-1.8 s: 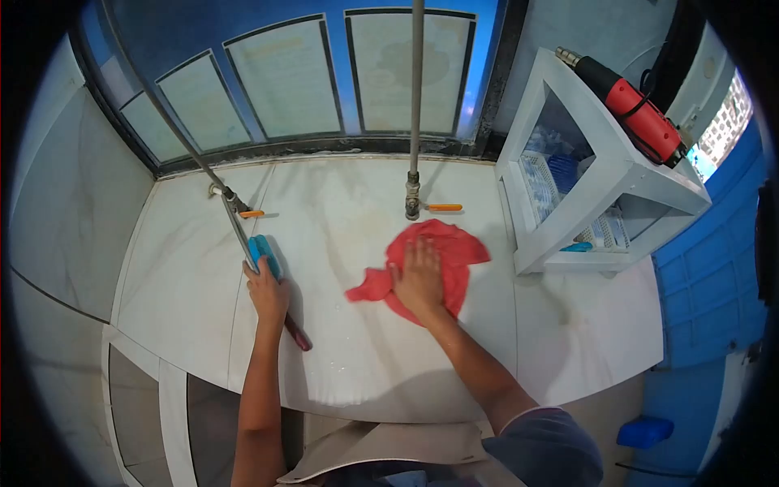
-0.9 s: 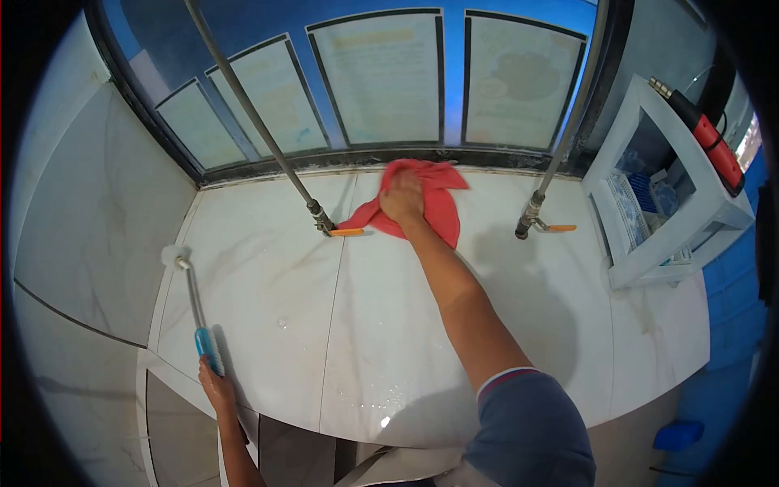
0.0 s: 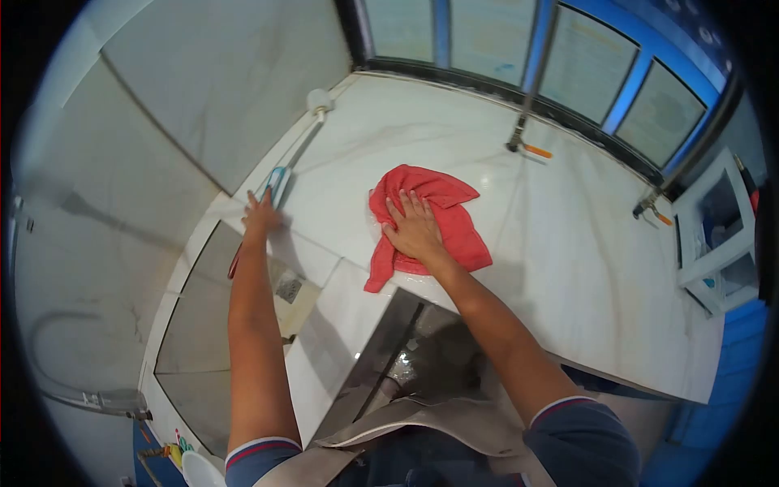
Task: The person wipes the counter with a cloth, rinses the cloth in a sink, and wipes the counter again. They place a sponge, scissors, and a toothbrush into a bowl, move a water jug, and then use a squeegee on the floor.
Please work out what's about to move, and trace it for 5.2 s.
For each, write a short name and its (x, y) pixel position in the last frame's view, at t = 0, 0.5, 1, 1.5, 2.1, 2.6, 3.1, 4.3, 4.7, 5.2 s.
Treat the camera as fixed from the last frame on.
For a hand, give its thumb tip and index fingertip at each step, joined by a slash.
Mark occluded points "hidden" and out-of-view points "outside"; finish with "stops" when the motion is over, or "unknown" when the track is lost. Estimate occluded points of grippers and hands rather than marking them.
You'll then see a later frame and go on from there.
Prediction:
red cloth: (424, 223) (279, 277) (198, 319) (194, 312) (177, 314) (162, 316) (149, 325) (351, 259) (678, 334) (649, 356)
left hand: (280, 214)/(270, 188) (234, 276)/(250, 277) (190, 298)/(194, 297) (176, 285)/(184, 289) (161, 290)/(161, 291) (133, 327)/(132, 323) (141, 314)/(143, 309) (288, 244)/(297, 231) (682, 279)/(687, 268) (625, 341)/(635, 331)
right hand: (390, 224)/(396, 197) (243, 280)/(248, 276) (170, 295)/(173, 297) (151, 287)/(151, 293) (141, 289)/(143, 291) (170, 306)/(168, 305) (139, 326)/(136, 316) (372, 265)/(395, 230) (701, 346)/(699, 340) (682, 364)/(680, 356)

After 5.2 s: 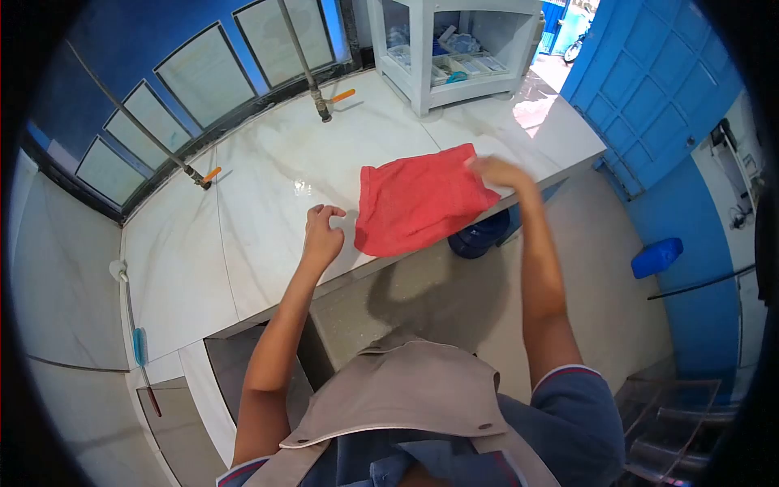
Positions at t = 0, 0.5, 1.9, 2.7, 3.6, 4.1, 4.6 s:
red cloth: (421, 201) (380, 154) (284, 128) (303, 163) (205, 303) (175, 387) (233, 235)
left hand: (335, 231)/(340, 213) (286, 239)/(279, 223) (234, 244)/(217, 238) (222, 249)/(205, 245) (174, 408)/(167, 402) (180, 413)/(173, 409) (163, 382)/(154, 376)
right hand: (464, 169)/(469, 163) (358, 133)/(379, 115) (261, 123)/(279, 104) (294, 169)/(288, 154) (183, 313)/(183, 290) (148, 375)/(153, 375) (212, 205)/(224, 189)

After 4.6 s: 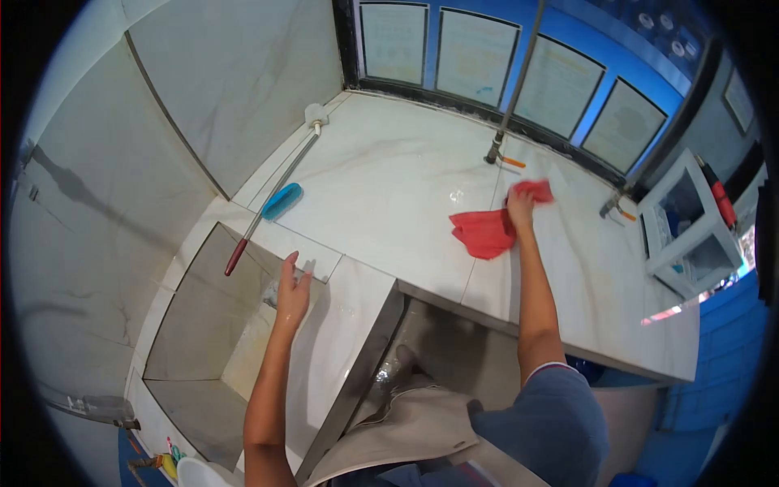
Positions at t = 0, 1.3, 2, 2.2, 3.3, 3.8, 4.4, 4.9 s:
red cloth: (495, 224) (340, 157) (294, 193) (411, 129) (244, 250) (325, 203) (279, 364) (199, 361)
blue scrub brush: (282, 201) (279, 195) (214, 193) (222, 190) (246, 181) (243, 210) (238, 219) (238, 219)
long metal brush with red grip and white head: (276, 187) (281, 187) (236, 164) (245, 160) (261, 166) (252, 188) (237, 204) (237, 204)
left hand: (309, 273)/(298, 254) (280, 204)/(267, 190) (224, 200)/(211, 194) (232, 196)/(219, 191) (248, 190)/(236, 176) (240, 226)/(227, 200) (176, 273)/(178, 273) (171, 302)/(176, 308)
right hand: (508, 188)/(521, 186) (325, 147)/(325, 138) (321, 150)/(310, 155) (427, 98)/(431, 97) (227, 237)/(223, 229) (336, 193)/(325, 190) (283, 380)/(269, 367) (190, 356)/(191, 352)

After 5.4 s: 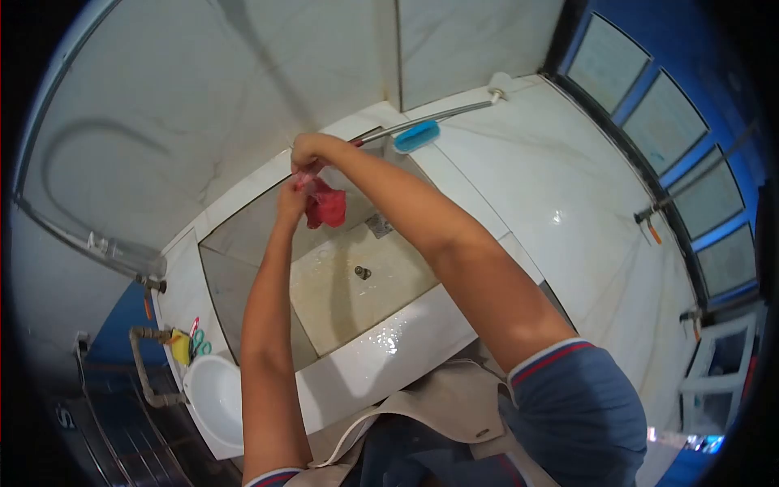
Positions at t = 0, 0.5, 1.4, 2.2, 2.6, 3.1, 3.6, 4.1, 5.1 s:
red cloth: (321, 202) (320, 220) (311, 199) (264, 163) (286, 208) (292, 213) (266, 192) (318, 229) (598, 237)
left hand: (312, 184)/(312, 183) (302, 171)/(303, 164) (285, 168)/(288, 162) (221, 134)/(215, 118) (276, 206)/(296, 202) (287, 203)/(303, 196) (223, 168)/(234, 174) (337, 203)/(328, 221) (523, 146)/(531, 144)
right hand: (294, 175)/(297, 177) (284, 153)/(282, 160) (286, 143)/(278, 154) (287, 206)/(288, 198) (288, 200)/(265, 189) (266, 195)/(267, 191) (275, 171)/(271, 173) (278, 225)/(277, 238) (658, 272)/(657, 242)

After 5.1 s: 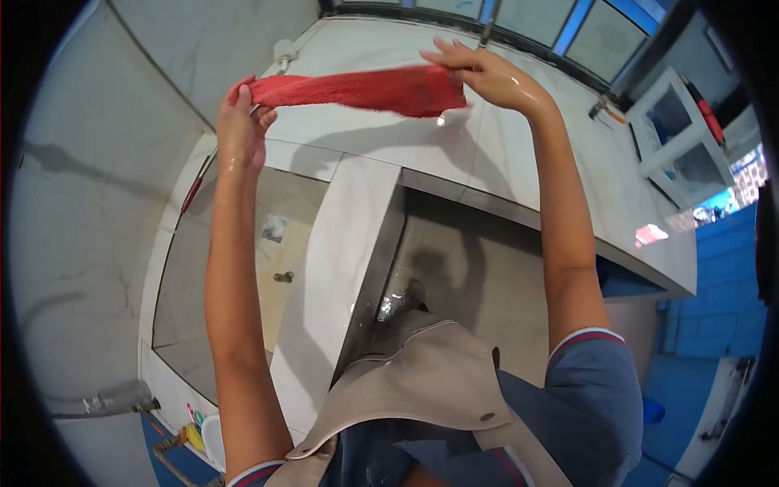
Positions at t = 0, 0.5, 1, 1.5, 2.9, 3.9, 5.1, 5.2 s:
red cloth: (359, 91) (423, 159) (646, 240) (540, 171) (279, 474) (276, 391) (332, 166) (332, 166)
white plastic basin: (215, 441) (215, 441) (215, 441) (215, 441) (179, 365) (251, 480) (255, 472) (255, 472)
bunch of yellow sponge, scissors and toothbrush: (195, 432) (195, 432) (195, 432) (195, 432) (195, 432) (195, 432) (199, 412) (197, 407)
left hand: (243, 89)/(256, 81) (370, 167)/(352, 152) (473, 220)/(453, 207) (387, 302)/(378, 291) (195, 393)/(181, 384) outside (201, 422)/(189, 412) (200, 419)/(188, 408)
right hand: (453, 68)/(427, 48) (393, 154)/(400, 133) (651, 228)/(661, 223) (510, 164)/(513, 143) outside (247, 380)/(243, 373) (293, 149)/(285, 127) (261, 149)/(243, 133)

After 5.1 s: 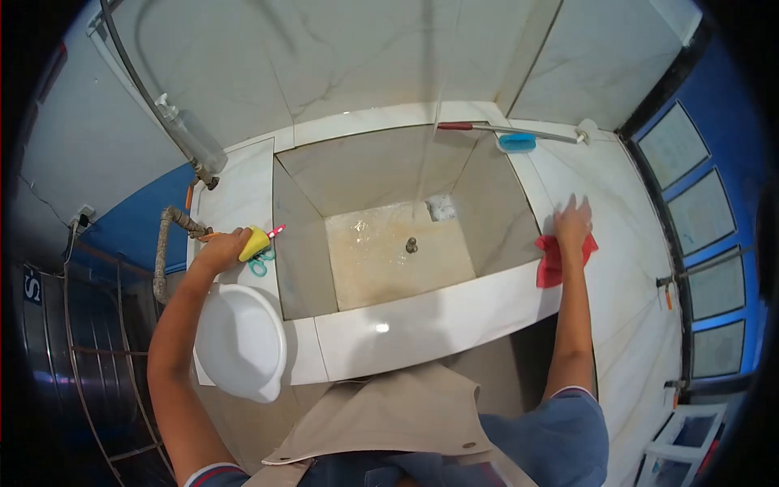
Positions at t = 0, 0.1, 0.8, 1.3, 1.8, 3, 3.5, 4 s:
red cloth: (564, 257) (564, 257) (564, 257) (564, 257) (557, 258) (347, 347) (262, 309) (244, 256)
blue scrub brush: (516, 142) (516, 142) (388, 186) (233, 344) (233, 344) (233, 344) (218, 392) (220, 392)
white plastic basin: (241, 341) (241, 341) (241, 341) (241, 341) (241, 341) (241, 341) (203, 395) (207, 402)
bunch of yellow sponge, scissors and toothbrush: (256, 245) (259, 241) (266, 235) (266, 228) (264, 215) (247, 348) (211, 398) (214, 403)
left hand: (246, 252)/(248, 233) (248, 250)/(250, 231) (252, 238)/(255, 228) (251, 243)/(249, 229) (258, 232)/(248, 216) (231, 377)/(213, 348) (187, 426)/(183, 414) (184, 428)/(180, 414)
right hand: (562, 212)/(573, 194) (544, 181)/(549, 157) (385, 167)/(390, 164) (244, 312)/(243, 300) (553, 206)/(573, 202) (351, 365)/(319, 368) (245, 309)/(230, 301) (231, 244)/(225, 240)

